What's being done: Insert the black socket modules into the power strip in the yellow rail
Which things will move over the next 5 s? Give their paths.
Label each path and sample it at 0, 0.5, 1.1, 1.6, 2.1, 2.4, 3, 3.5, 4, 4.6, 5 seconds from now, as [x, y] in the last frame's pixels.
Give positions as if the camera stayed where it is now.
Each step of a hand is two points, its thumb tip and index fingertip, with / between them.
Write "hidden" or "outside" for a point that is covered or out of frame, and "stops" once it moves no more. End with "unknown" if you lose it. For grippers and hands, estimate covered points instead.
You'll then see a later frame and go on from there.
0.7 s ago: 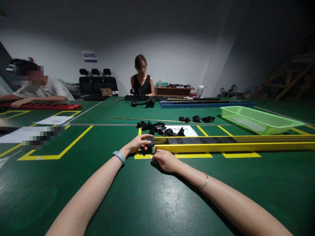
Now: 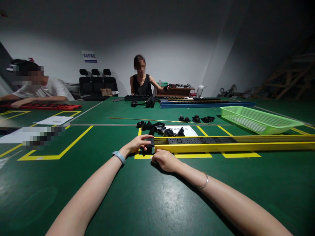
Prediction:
black three-pin socket module: [151, 142] [150, 142] [151, 142] [151, 142] [153, 142] [154, 141] [157, 142] [158, 141] [160, 141] stops
right hand: [157, 160]/[153, 163] [158, 160]/[153, 163] [157, 160]/[153, 163] [157, 160]/[153, 163] [157, 160]/[153, 163] [157, 159]/[153, 163] [159, 155]/[152, 155] [159, 154]/[150, 148] [159, 151]/[152, 146] [158, 151]/[152, 145] [155, 149]/[153, 144]

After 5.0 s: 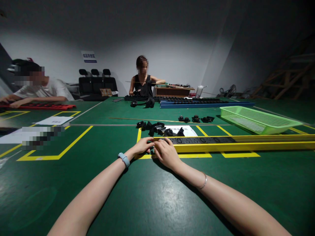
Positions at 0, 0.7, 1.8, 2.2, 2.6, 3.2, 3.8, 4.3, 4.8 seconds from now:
black three-pin socket module: [161, 141] [163, 141] [168, 141] [168, 141] hidden hidden hidden [169, 141] [169, 141]
black IEC socket module: hidden hidden hidden hidden [151, 132] [150, 135] [149, 135] [149, 137] [147, 139]
left hand: [156, 144]/[156, 142] [155, 141]/[156, 142] [157, 141]/[156, 143] [156, 142]/[156, 142] [152, 132]/[154, 132] [148, 134]/[150, 137] [151, 138]/[150, 131] [153, 137]/[150, 131] [149, 138]/[147, 135]
right hand: [156, 149]/[153, 144] [157, 146]/[156, 146] [160, 144]/[161, 147] [159, 146]/[160, 147] [158, 146]/[160, 148] [159, 147]/[160, 149] [163, 148]/[159, 146] [164, 158]/[160, 156] [157, 174]/[152, 174]

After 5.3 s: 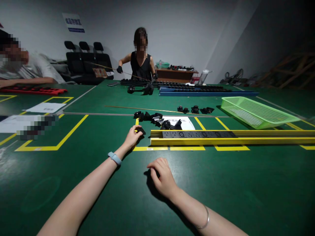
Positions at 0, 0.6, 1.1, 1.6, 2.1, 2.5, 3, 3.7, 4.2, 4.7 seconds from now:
black IEC socket module: [140, 131] [142, 134] [146, 135] [147, 136] [147, 136] [148, 135] [150, 135] [155, 134] [159, 135] [159, 134]
left hand: [142, 134]/[142, 128] [145, 138]/[143, 132] [148, 141]/[145, 131] [148, 141]/[145, 131] [148, 140]/[145, 132] [148, 140]/[146, 131] [147, 140]/[147, 130] [148, 141]/[151, 137] [151, 145]/[155, 137] [151, 146]/[155, 137]
right hand: [153, 169]/[148, 170] [150, 177]/[145, 178] stops

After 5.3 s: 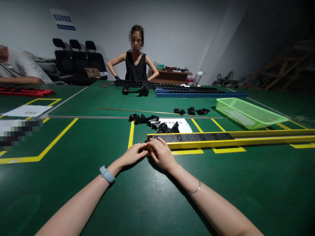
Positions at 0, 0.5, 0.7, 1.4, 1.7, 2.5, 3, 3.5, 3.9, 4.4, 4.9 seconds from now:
black three-pin socket module: [164, 138] [164, 138] [164, 138] [164, 138] [164, 138] [169, 138] [170, 138] [173, 138] stops
black IEC socket module: [156, 138] [157, 137] [157, 137] [157, 138] [157, 137] [161, 138] [162, 138] [166, 138] stops
left hand: [148, 152]/[152, 148] [149, 150]/[152, 150] [150, 149]/[152, 149] [150, 148]/[151, 150] [149, 149]/[151, 151] [151, 148]/[153, 147] [151, 148]/[152, 148] [150, 149]/[152, 149] [132, 123]/[135, 117] [138, 124]/[139, 120] [135, 124]/[135, 122]
right hand: [152, 151]/[147, 146] [152, 149]/[148, 146] [152, 149]/[147, 144] [151, 147]/[147, 145] [151, 147]/[147, 145] [152, 147]/[152, 143] [151, 146]/[153, 143] [152, 147]/[157, 141] [160, 151]/[151, 147] [154, 158]/[148, 162] [155, 158]/[149, 162]

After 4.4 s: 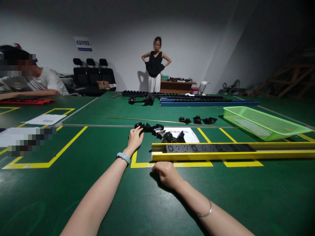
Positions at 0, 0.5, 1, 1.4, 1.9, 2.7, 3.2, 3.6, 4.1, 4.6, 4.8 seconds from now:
black three-pin socket module: [141, 130] [140, 133] [140, 140] [141, 151] [146, 152] stops
left hand: [143, 133]/[144, 129] [140, 133]/[140, 131] [139, 142]/[142, 133] [138, 149]/[142, 143] [144, 150]/[144, 144] [148, 157]/[146, 146] stops

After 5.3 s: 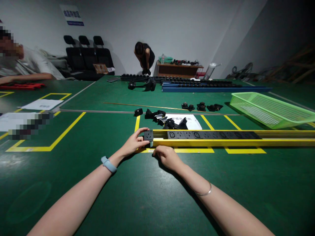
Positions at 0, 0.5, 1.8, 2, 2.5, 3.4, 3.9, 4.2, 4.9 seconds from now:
black three-pin socket module: [148, 136] [148, 136] [150, 135] [150, 135] [151, 135] [152, 136] [152, 136] [154, 135] [157, 135]
left hand: [150, 142]/[149, 129] [150, 142]/[150, 129] [146, 140]/[149, 128] [145, 140]/[150, 128] [148, 139]/[150, 128] [146, 136]/[146, 136] [146, 136]/[147, 134] [147, 138]/[150, 135] [147, 140]/[153, 135]
right hand: [160, 154]/[153, 157] [160, 154]/[153, 156] [160, 154]/[153, 157] [160, 154]/[153, 156] [160, 153]/[153, 157] [160, 154]/[153, 157] [161, 154]/[153, 157] [162, 153]/[153, 148] [163, 150]/[157, 136]

